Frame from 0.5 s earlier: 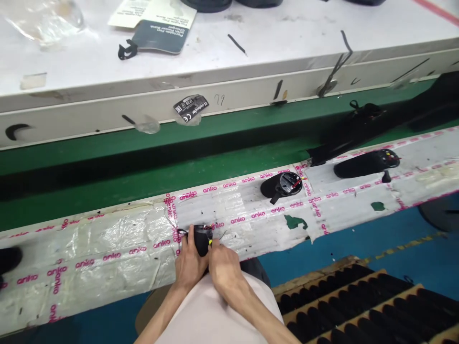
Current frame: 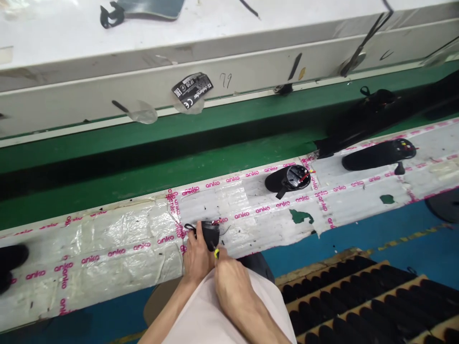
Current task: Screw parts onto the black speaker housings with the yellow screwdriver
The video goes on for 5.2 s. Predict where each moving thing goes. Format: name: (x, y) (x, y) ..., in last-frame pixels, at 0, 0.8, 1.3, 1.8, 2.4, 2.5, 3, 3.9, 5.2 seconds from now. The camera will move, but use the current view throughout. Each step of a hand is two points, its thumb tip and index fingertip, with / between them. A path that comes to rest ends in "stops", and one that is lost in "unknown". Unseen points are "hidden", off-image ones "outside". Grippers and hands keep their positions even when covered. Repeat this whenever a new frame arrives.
yellow and black screwdriver: (217, 253) (217, 246) (216, 244) (217, 245) (218, 244) (217, 244) (215, 242) stops
right hand: (227, 259)/(222, 250) (217, 247)/(219, 248) (216, 245)/(218, 245) (220, 246)/(221, 247) (226, 249)/(223, 247) (224, 250)/(223, 246) (215, 248)/(218, 241) stops

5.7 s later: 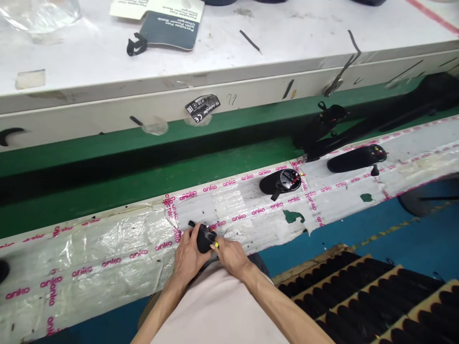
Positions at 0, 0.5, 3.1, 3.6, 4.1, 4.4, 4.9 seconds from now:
black cylindrical speaker housing: (204, 241) (200, 239) hidden hidden (212, 245) (198, 254) (195, 259)
yellow and black screwdriver: (216, 245) (219, 244) hidden hidden (234, 247) (222, 253) (217, 248)

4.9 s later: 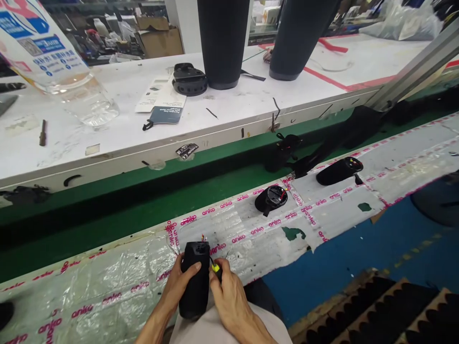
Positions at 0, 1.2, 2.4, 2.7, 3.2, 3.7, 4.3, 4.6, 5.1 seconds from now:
black cylindrical speaker housing: (194, 282) (208, 266) (211, 273) (212, 273) (214, 273) stops
yellow and black screwdriver: (216, 269) (222, 268) (221, 271) (223, 272) (223, 272) (228, 275) (224, 273) stops
left hand: (199, 259)/(193, 251) (210, 272)/(199, 251) (215, 279)/(205, 255) (216, 279)/(206, 256) (215, 279)/(208, 256) (218, 279)/(209, 252) stops
right hand: (216, 274)/(212, 262) (221, 270)/(221, 267) (224, 273)/(225, 274) (225, 275)/(226, 275) (229, 277)/(227, 272) (228, 279)/(228, 277) (225, 275)/(227, 278) stops

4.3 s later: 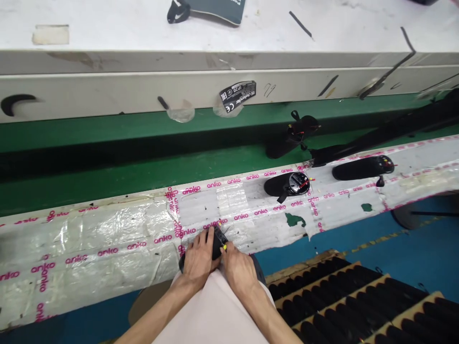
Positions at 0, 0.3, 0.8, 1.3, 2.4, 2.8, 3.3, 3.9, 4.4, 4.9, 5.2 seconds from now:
yellow and black screwdriver: (224, 247) (225, 247) (225, 248) (224, 247) (233, 258) (228, 250) (228, 250) (227, 250) stops
right hand: (225, 250)/(226, 251) (226, 250)/(227, 252) (225, 249)/(226, 251) (226, 249)/(227, 251) (233, 259)/(233, 261) (228, 252)/(229, 254) (228, 253)/(229, 255) (228, 253)/(229, 255) (230, 253)/(228, 253) stops

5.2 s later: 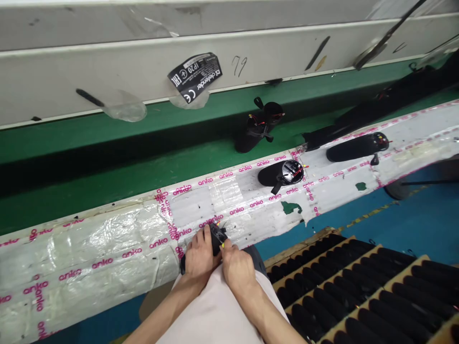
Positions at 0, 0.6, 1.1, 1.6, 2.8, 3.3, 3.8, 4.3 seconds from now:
black cylindrical speaker housing: (214, 242) (217, 244) (212, 242) (214, 245) (216, 244) (188, 232) (140, 237) (92, 242)
black cylindrical speaker housing: (280, 174) (280, 174) (280, 174) (280, 174) (280, 174) (280, 174) (275, 174) (232, 213)
yellow and black screwdriver: (222, 246) (225, 249) (225, 245) (225, 248) (224, 248) (248, 230) (282, 181) (281, 206)
left hand: (217, 245)/(206, 226) (218, 248)/(209, 227) (217, 247)/(206, 226) (217, 250)/(209, 229) (217, 247)/(212, 224) (192, 233)/(175, 215) unknown
right hand: (228, 251)/(227, 247) (228, 251)/(229, 250) (227, 247)/(228, 250) (226, 250)/(227, 253) (227, 250)/(227, 250) (243, 226)/(246, 215) (280, 180)/(281, 175) (264, 207)/(261, 204)

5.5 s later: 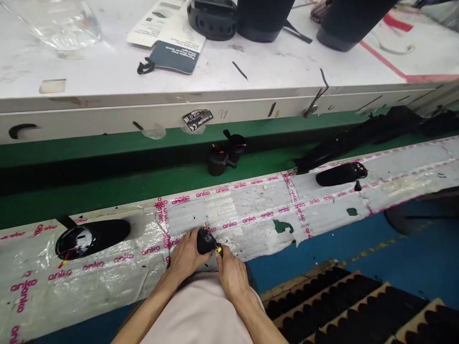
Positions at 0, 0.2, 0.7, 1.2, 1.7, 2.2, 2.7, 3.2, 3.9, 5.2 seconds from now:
black cylindrical speaker housing: (204, 242) (204, 243) (205, 243) (205, 244) (207, 243) (203, 244) (202, 243) (203, 243) (205, 244) (32, 318)
yellow and black screwdriver: (219, 250) (214, 251) (213, 250) (213, 251) (214, 248) (223, 245) (220, 248) (215, 248) (215, 248) (189, 203)
left hand: (206, 252)/(202, 229) (207, 253)/(202, 230) (207, 253)/(202, 230) (208, 252)/(201, 230) (209, 250)/(201, 229) (206, 250)/(198, 228) (203, 255)/(198, 233) (205, 251)/(197, 229) (207, 252)/(198, 230) (55, 303)/(16, 323)
right hand: (221, 254)/(220, 248) (215, 254)/(216, 255) (215, 254)/(216, 255) (218, 255)/(217, 253) (222, 257)/(218, 250) (221, 246)/(223, 247) (218, 251)/(218, 249) (216, 253)/(215, 249) (221, 256)/(218, 249) (184, 203)/(186, 200)

